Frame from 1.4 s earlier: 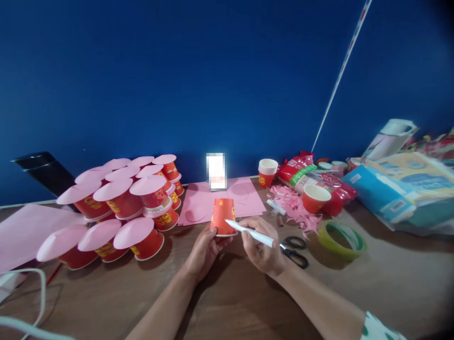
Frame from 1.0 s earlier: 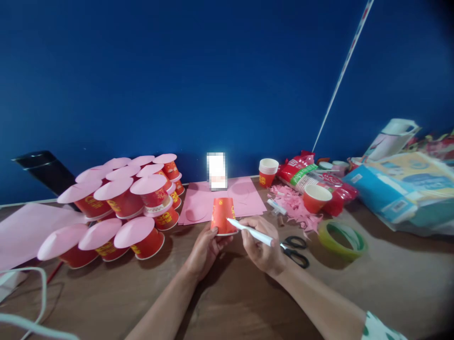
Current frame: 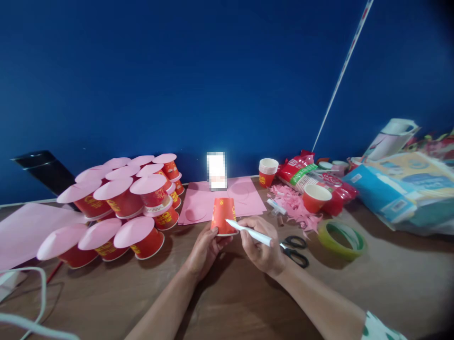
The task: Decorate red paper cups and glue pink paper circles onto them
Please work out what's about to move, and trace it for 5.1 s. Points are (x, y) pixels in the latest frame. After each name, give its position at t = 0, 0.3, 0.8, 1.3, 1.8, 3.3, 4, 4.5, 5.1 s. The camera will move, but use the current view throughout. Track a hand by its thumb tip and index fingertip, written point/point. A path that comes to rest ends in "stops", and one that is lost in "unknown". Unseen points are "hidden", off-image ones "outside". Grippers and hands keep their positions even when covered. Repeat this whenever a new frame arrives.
red paper cup with gold print: (224, 216) (224, 216) (225, 216) (223, 216) (223, 216) (215, 210) (222, 212) (220, 216) (219, 219)
white marker pen: (250, 231) (249, 233) (251, 230) (258, 223) (249, 221) (236, 228) stops
left hand: (219, 226)/(227, 220) (219, 227)/(227, 222) (219, 226)/(228, 221) (218, 226)/(225, 219) (218, 228)/(219, 217) (205, 219)/(216, 216) (217, 226)/(216, 219) (221, 232)/(220, 222) (222, 233)/(218, 221)
right hand: (245, 230)/(238, 227) (245, 230)/(237, 230) (246, 227)/(241, 226) (251, 222)/(243, 213) (244, 221)/(237, 211) (233, 229)/(228, 216) (237, 227)/(233, 212) (235, 228)/(232, 214) (234, 229)/(231, 216)

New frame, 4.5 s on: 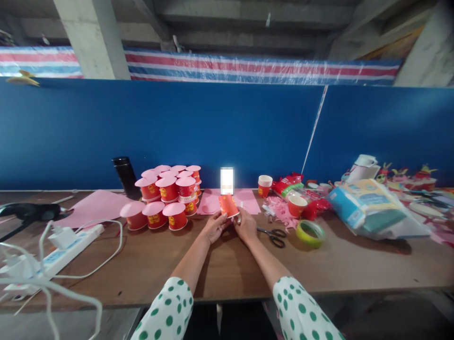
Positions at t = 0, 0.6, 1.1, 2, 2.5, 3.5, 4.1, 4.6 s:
red paper cup with gold print: (228, 206) (227, 207) (226, 207) (226, 207) (218, 209) (214, 222) stops
white marker pen: (239, 219) (239, 219) (238, 219) (238, 219) (246, 214) (242, 210) (238, 215) (249, 200)
left hand: (227, 215)/(227, 211) (228, 215)/(225, 210) (229, 215)/(227, 208) (229, 215)/(227, 209) (223, 218)/(219, 210) (216, 229)/(206, 210) (217, 219)/(209, 201) (229, 267)/(230, 248)
right hand: (236, 217)/(235, 208) (236, 218)/(234, 209) (237, 219)/(234, 210) (236, 219)/(234, 210) (247, 220)/(245, 203) (244, 219)/(239, 205) (240, 220)/(237, 215) (252, 205)/(251, 202)

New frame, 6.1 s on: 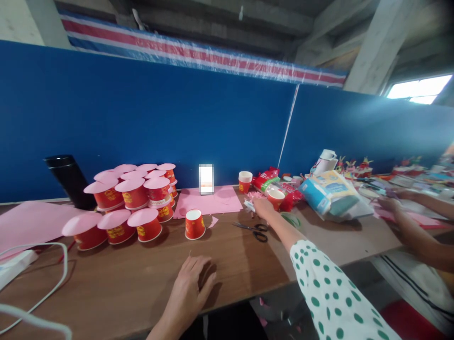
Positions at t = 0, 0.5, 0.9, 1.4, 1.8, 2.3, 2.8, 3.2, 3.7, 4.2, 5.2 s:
white marker pen: hidden hidden (252, 195) (251, 210) (242, 204) (226, 219) (234, 212) (230, 220) (229, 218) (229, 220) (224, 222)
left hand: (213, 274)/(212, 263) (214, 276)/(213, 263) (216, 276)/(214, 264) (215, 276)/(214, 264) (221, 237)/(220, 230) (221, 219)/(219, 219) stops
right hand: (251, 208)/(253, 203) (251, 205)/(252, 201) (248, 199)/(251, 197) (250, 215)/(253, 212) (239, 208)/(240, 206) (222, 221)/(220, 221) (234, 213)/(231, 216) (232, 217)/(234, 224) (233, 217)/(235, 222) (231, 218)/(234, 222) (225, 223)/(226, 223)

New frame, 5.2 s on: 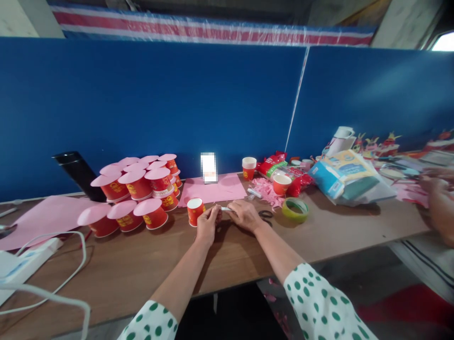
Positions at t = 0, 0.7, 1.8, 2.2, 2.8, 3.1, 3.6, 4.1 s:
red paper cup with gold print: (195, 212) (195, 212) (195, 212) (195, 212) (195, 212) (195, 211) (200, 207) (206, 209)
white marker pen: (226, 210) (224, 209) hidden hidden hidden hidden hidden (262, 194)
white and blue glue stick: (255, 193) (255, 193) (251, 192) (252, 189) (234, 188) (227, 189) (233, 189) (229, 193)
left hand: (220, 206)/(221, 207) (221, 206)/(222, 207) (226, 209)/(226, 208) (227, 209)/(226, 208) (217, 206)/(211, 197) (200, 205)/(180, 193) (207, 210)/(191, 195) (211, 213)/(200, 200)
right hand: (227, 210)/(228, 210) (224, 209)/(226, 209) (254, 191)/(255, 189) (254, 191)/(255, 187) (236, 189)/(235, 186) (228, 190)/(226, 189) (233, 189)/(233, 188) (229, 193)/(229, 194)

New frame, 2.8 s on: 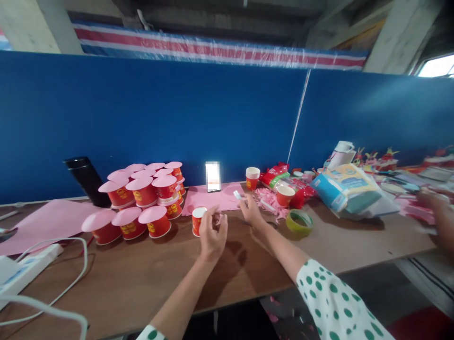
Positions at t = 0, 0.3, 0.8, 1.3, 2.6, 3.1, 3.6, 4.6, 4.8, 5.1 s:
red paper cup with gold print: (199, 221) (201, 221) (205, 216) (211, 220) (213, 226) hidden hidden (215, 222) stops
white and blue glue stick: (239, 197) (233, 199) (238, 198) (233, 201) (230, 203) (228, 202) (228, 202) stops
left hand: (224, 216)/(218, 207) (205, 214)/(187, 202) (211, 220)/(196, 204) (215, 223)/(204, 209) (214, 226)/(208, 215) unknown
right hand: (241, 199)/(239, 196) (233, 200)/(231, 198) (238, 199)/(237, 198) (234, 202)/(234, 203) (232, 201)/(230, 209) (230, 200)/(228, 208) (229, 203)/(228, 208) (231, 204)/(230, 207) (229, 206)/(228, 208) (228, 207)/(228, 210)

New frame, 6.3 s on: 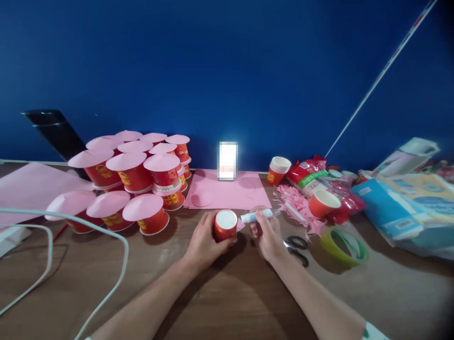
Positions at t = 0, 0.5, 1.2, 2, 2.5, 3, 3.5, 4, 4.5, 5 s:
white and blue glue stick: (257, 215) (254, 219) (252, 231) (254, 220) (257, 222) (252, 226) (252, 229) (253, 229) (254, 227) (255, 226)
right hand: (256, 210)/(253, 213) (251, 221)/(250, 217) (247, 234)/(243, 228) (252, 218)/(251, 218) (252, 217)/(249, 218) (246, 225)/(244, 223) (245, 228)/(244, 224) (247, 227)/(245, 226) (249, 226)/(250, 224) (250, 225)/(250, 223)

